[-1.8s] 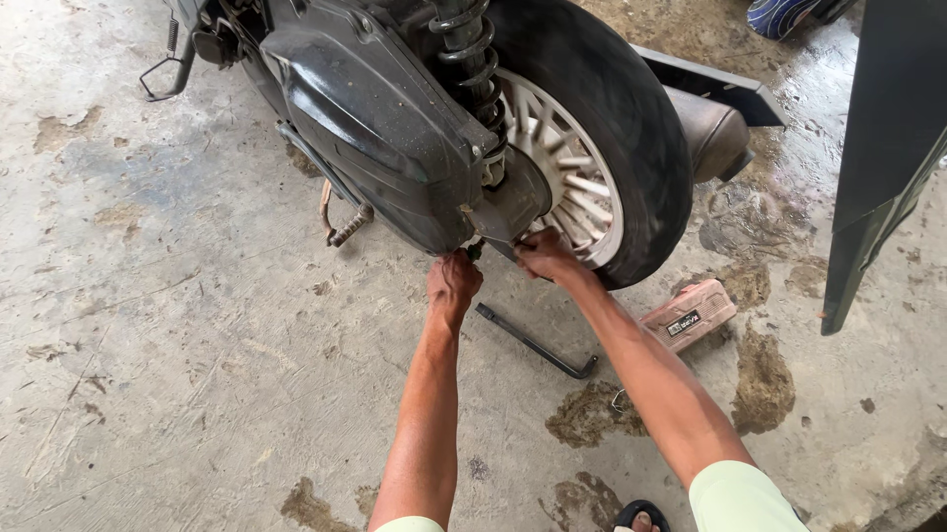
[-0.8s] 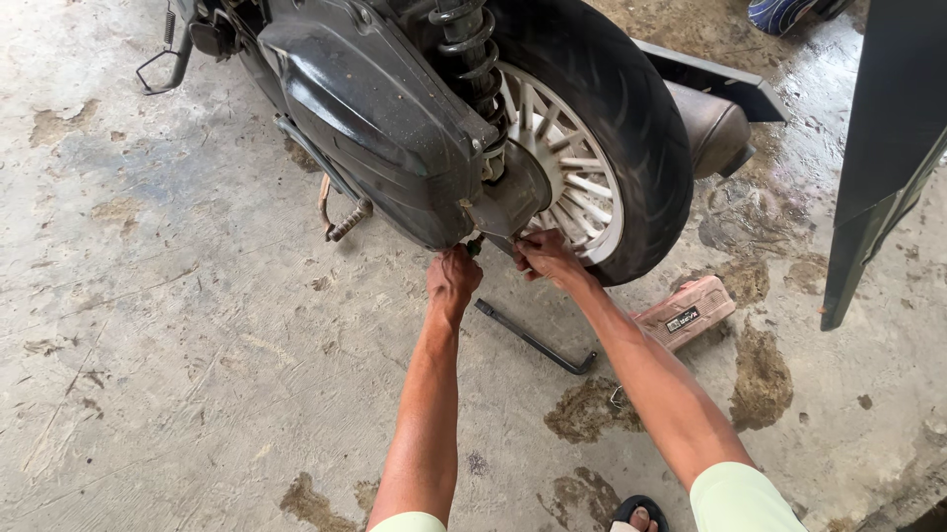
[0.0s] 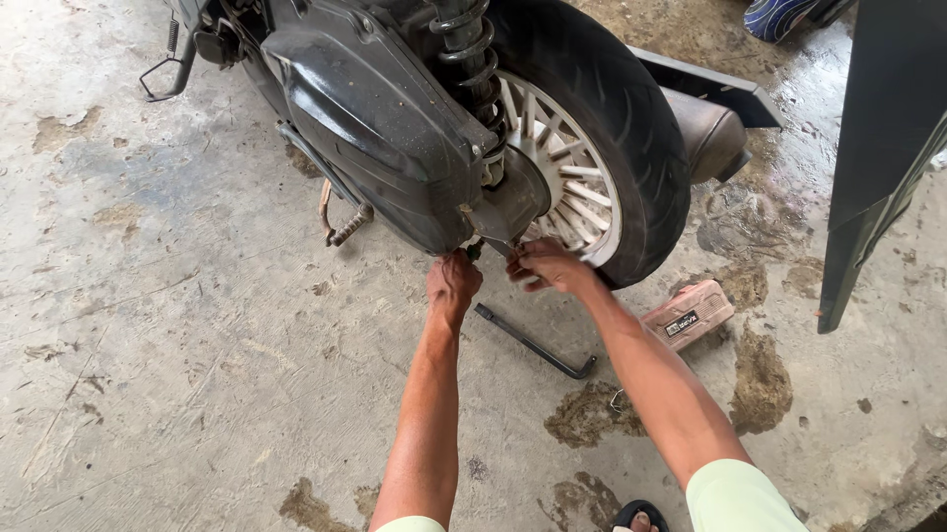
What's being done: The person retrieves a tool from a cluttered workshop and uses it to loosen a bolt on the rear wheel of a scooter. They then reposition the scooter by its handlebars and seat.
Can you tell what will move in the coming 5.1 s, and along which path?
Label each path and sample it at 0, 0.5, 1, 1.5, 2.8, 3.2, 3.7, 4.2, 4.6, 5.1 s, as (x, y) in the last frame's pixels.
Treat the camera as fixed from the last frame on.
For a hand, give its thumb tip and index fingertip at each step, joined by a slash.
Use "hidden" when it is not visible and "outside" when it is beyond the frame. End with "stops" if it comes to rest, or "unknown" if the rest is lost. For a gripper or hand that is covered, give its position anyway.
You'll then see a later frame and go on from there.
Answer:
green and yellow handled pliers: (471, 254) (469, 253) (471, 254) (470, 254) (470, 254) (470, 253) (471, 253) (474, 258) (467, 271) (485, 314)
left hand: (468, 265)/(466, 260) (468, 266)/(466, 257) (468, 267)/(465, 259) (469, 267)/(465, 260) (468, 267)/(465, 260) (469, 265)/(466, 260) (469, 265)/(465, 261) (487, 258)/(472, 258) (484, 267)/(470, 269) (499, 310)/(476, 312)
right hand: (510, 253)/(504, 259) (511, 244)/(508, 258) (518, 251)/(523, 257) (512, 250)/(508, 256) (515, 245)/(518, 260) (513, 247)/(522, 246) (513, 241)/(524, 257) (516, 253)/(525, 255) (519, 329)/(539, 318) (534, 357)/(544, 347)

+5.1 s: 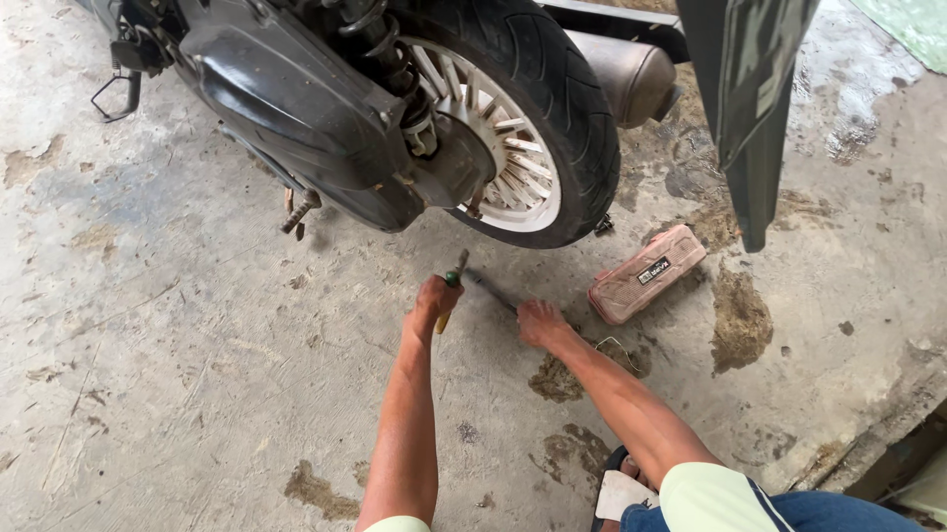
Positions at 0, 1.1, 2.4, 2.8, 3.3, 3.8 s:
black L-shaped socket wrench: (512, 306) (573, 332) (560, 285) (560, 285) (560, 285) hidden
green and yellow handled pliers: (451, 284) (577, 288) (567, 272) stops
left hand: (473, 281)/(453, 286) (579, 298)/(561, 291) (404, 318)/(398, 310) (331, 301)/(288, 281) outside unknown
right hand: (514, 322)/(524, 312) (575, 253)/(584, 270) (390, 285)/(418, 294) (277, 229)/(315, 259) unknown

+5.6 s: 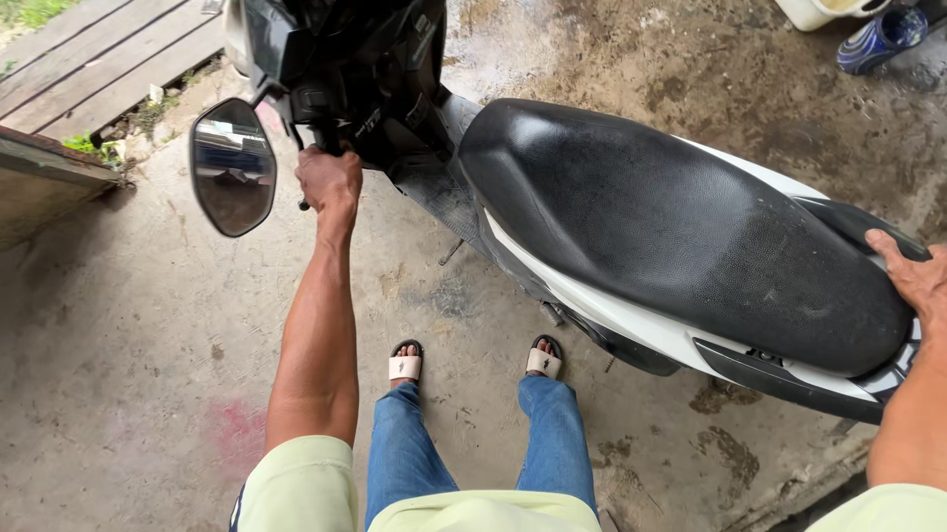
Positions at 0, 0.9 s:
right hand: (863, 220)/(940, 239) (879, 244)/(939, 266)

